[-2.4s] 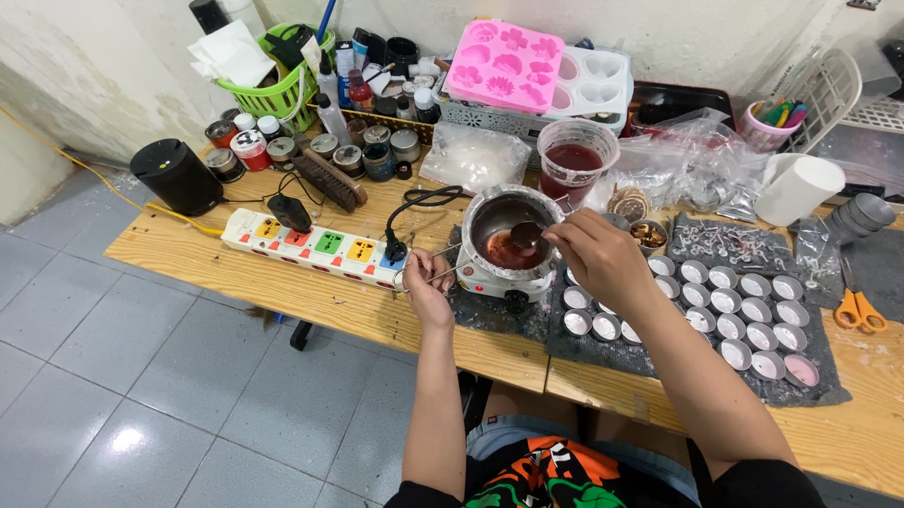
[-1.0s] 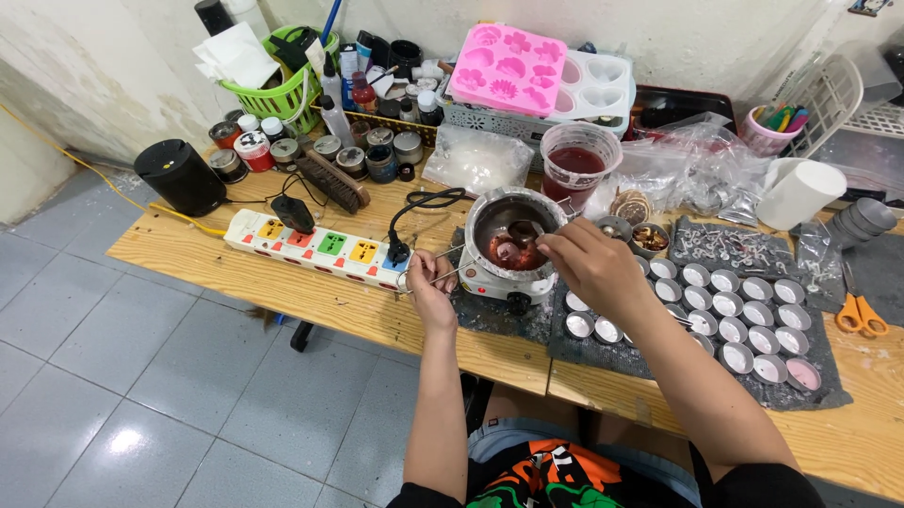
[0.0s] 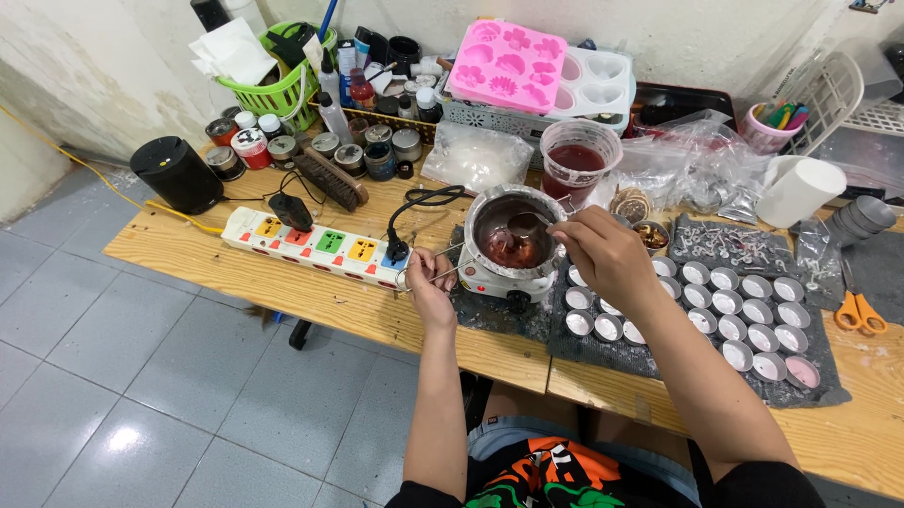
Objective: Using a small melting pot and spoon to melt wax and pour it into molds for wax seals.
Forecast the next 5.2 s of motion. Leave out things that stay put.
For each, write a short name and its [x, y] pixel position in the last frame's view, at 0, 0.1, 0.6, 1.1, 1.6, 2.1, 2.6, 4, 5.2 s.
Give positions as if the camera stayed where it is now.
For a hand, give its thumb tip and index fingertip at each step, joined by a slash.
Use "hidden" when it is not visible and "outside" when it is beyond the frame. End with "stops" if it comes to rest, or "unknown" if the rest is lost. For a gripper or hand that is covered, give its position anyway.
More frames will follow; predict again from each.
right hand: [557, 235]/[558, 231] [557, 236]/[557, 230] [547, 241]/[546, 234] [546, 242]/[543, 234] [562, 230]/[559, 229] [570, 224]/[571, 227] [577, 214]/[570, 213] [560, 232]/[563, 228] [552, 242]/[555, 237]

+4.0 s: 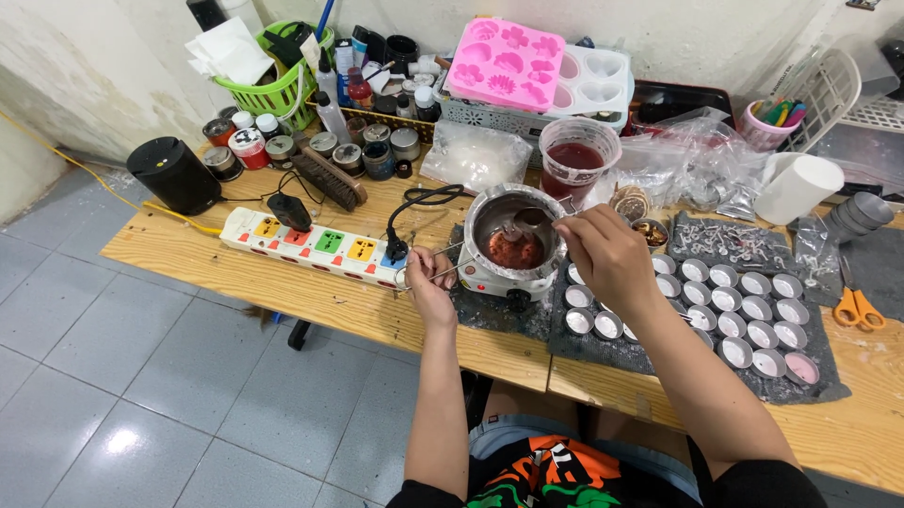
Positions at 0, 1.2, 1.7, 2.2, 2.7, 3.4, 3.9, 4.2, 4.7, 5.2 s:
metal spoon: [547, 219] [540, 235] [547, 222] [551, 237] [547, 234] [539, 226] [539, 224] [551, 223] stops

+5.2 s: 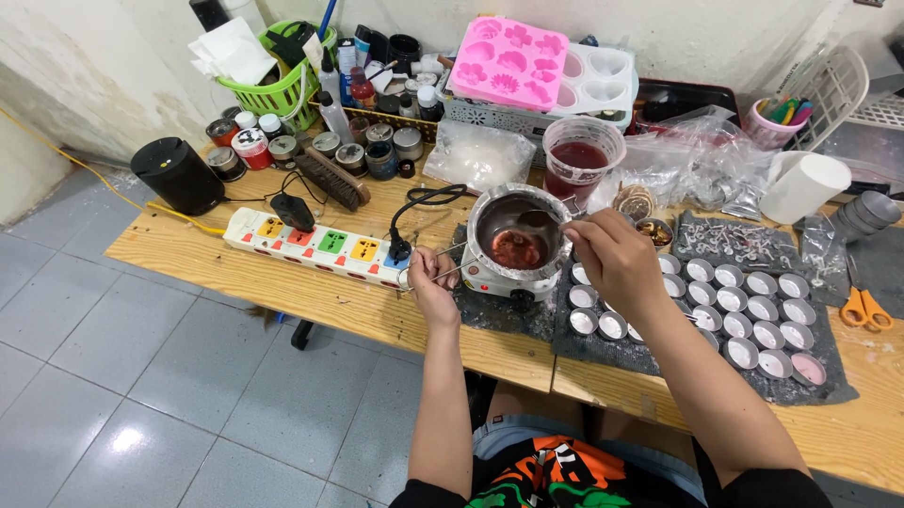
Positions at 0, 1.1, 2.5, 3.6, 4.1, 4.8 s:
metal spoon: [552, 223] [556, 243] [557, 250] [564, 247] [559, 251] [566, 247]
right hand: [568, 233]/[571, 227] [575, 238]/[573, 235] [581, 236]/[574, 239] [615, 217]/[596, 227] [609, 238]/[591, 243] [626, 216]/[605, 227]

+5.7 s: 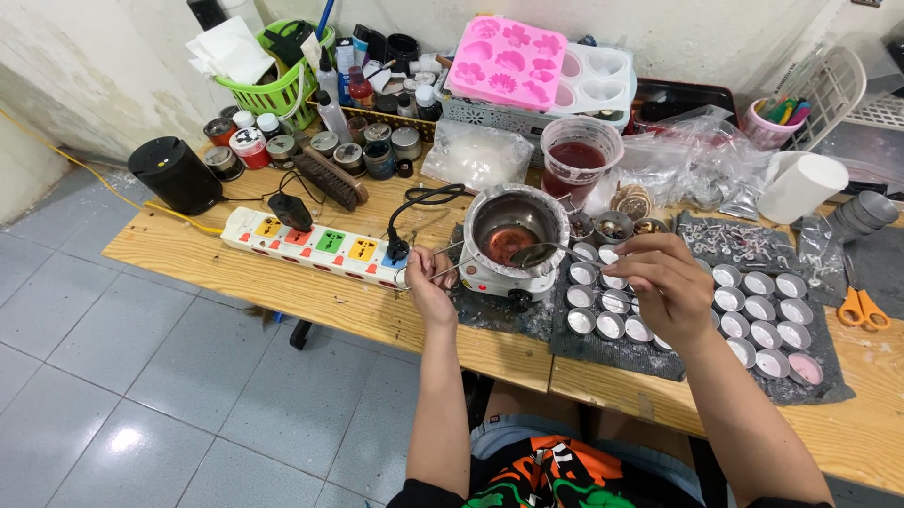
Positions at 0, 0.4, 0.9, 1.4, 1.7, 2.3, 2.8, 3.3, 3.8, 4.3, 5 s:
metal spoon: [562, 251] [566, 253] [567, 230] stops
metal tweezers: [631, 309] [631, 309] [631, 309] [631, 309] [663, 303] [635, 302] [625, 283] [866, 248] [827, 221] [839, 217] outside
left hand: [411, 252]/[428, 268] [410, 252]/[428, 268] [411, 253]/[428, 268] [410, 255]/[428, 270] [412, 257]/[427, 271] [413, 256]/[430, 271] [412, 257]/[429, 273] [415, 259]/[430, 272] [422, 260]/[438, 273] [420, 261]/[438, 276] [434, 263]/[448, 279]
right hand: [621, 275]/[613, 267] [631, 290]/[625, 278] [619, 251]/[612, 247] [635, 270]/[640, 256] [648, 315]/[653, 298] [601, 310]/[597, 287] [590, 283]/[589, 274] [798, 249]/[805, 244] [769, 228]/[779, 226] [779, 226]/[791, 221] [888, 314]/[892, 307]

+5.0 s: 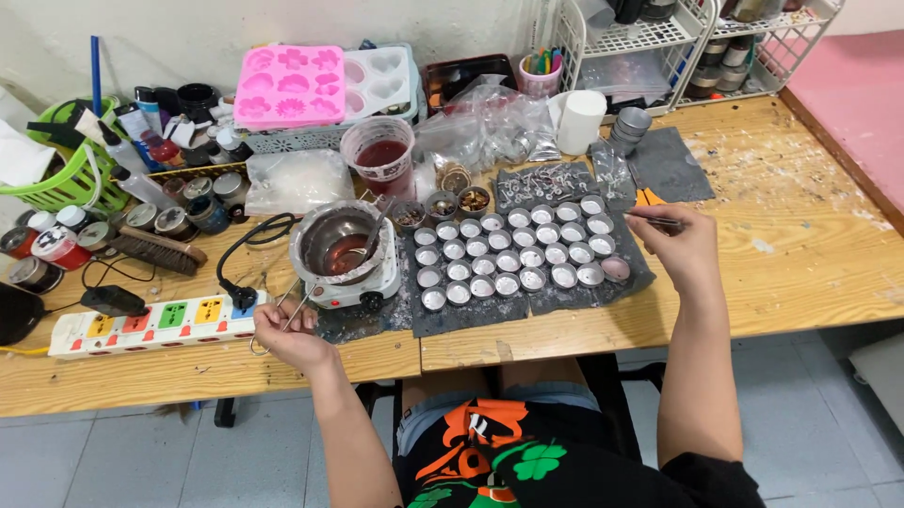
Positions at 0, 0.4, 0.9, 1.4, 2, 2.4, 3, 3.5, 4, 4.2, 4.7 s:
metal spoon: [374, 233] [374, 233] [374, 233] [374, 233] [374, 233] [374, 233] [374, 233] [374, 233] [374, 233] [374, 233] [357, 244]
metal tweezers: [654, 219] [657, 235] [657, 218] [337, 241] [359, 234] [362, 234] [372, 229] [430, 208] [471, 275] [463, 274] [426, 288]
round pink wax tealight: [614, 267] [614, 267] [590, 236] [337, 252] [336, 267] [344, 262] [337, 263] [339, 266] [338, 263] [338, 263] [328, 262]
left hand: [256, 313]/[278, 323] [260, 314]/[280, 324] [256, 317]/[281, 326] [247, 321]/[275, 323] [238, 302]/[264, 310] [241, 288]/[267, 297] [242, 290]/[269, 300] [243, 299]/[268, 307] [244, 304]/[266, 312] stops
right hand: [630, 220]/[634, 213] [650, 229]/[655, 225] [652, 210]/[659, 203] [339, 237]/[341, 226] [376, 233]/[373, 222] [381, 232]/[380, 221] [393, 224]/[391, 217] [460, 201]/[454, 193] [492, 276]/[483, 266] [481, 273]/[473, 257] [365, 233]/[358, 229]

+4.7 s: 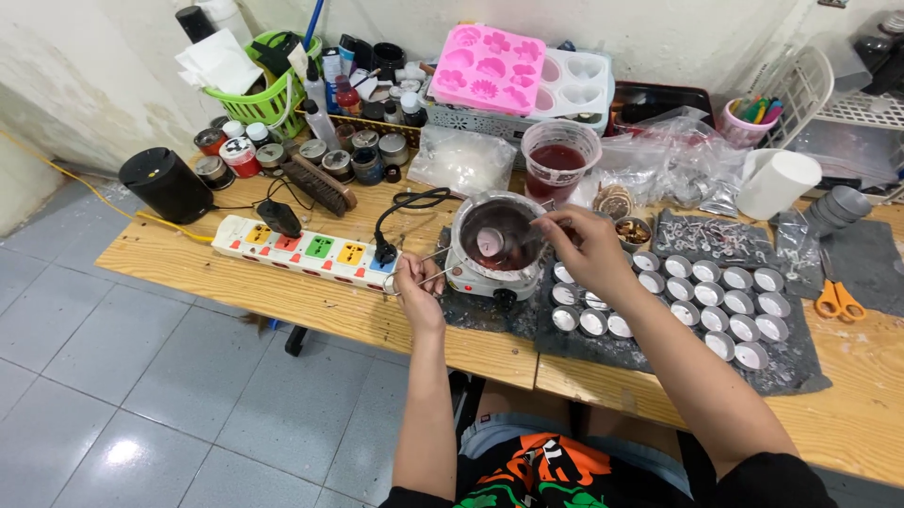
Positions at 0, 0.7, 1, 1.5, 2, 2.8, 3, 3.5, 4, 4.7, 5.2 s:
metal spoon: [530, 234] [542, 247] [540, 245] [528, 214] [522, 238] [533, 235] [517, 227] [516, 238] [523, 244] [529, 238] [516, 237]
round pink wax tealight: [489, 241] [484, 243] [489, 249] [493, 250] [499, 250] [488, 242] [485, 240] [498, 260] [506, 250] [504, 251] [491, 245]
right hand: [544, 227]/[537, 220] [567, 225]/[559, 232] [577, 209]/[560, 223] [564, 217]/[558, 219] [538, 241]/[536, 238] [546, 233]/[549, 230] [538, 244]/[531, 235] [536, 251]/[530, 243] [539, 249]/[539, 242] [540, 241]/[543, 235] [533, 251]/[529, 242]

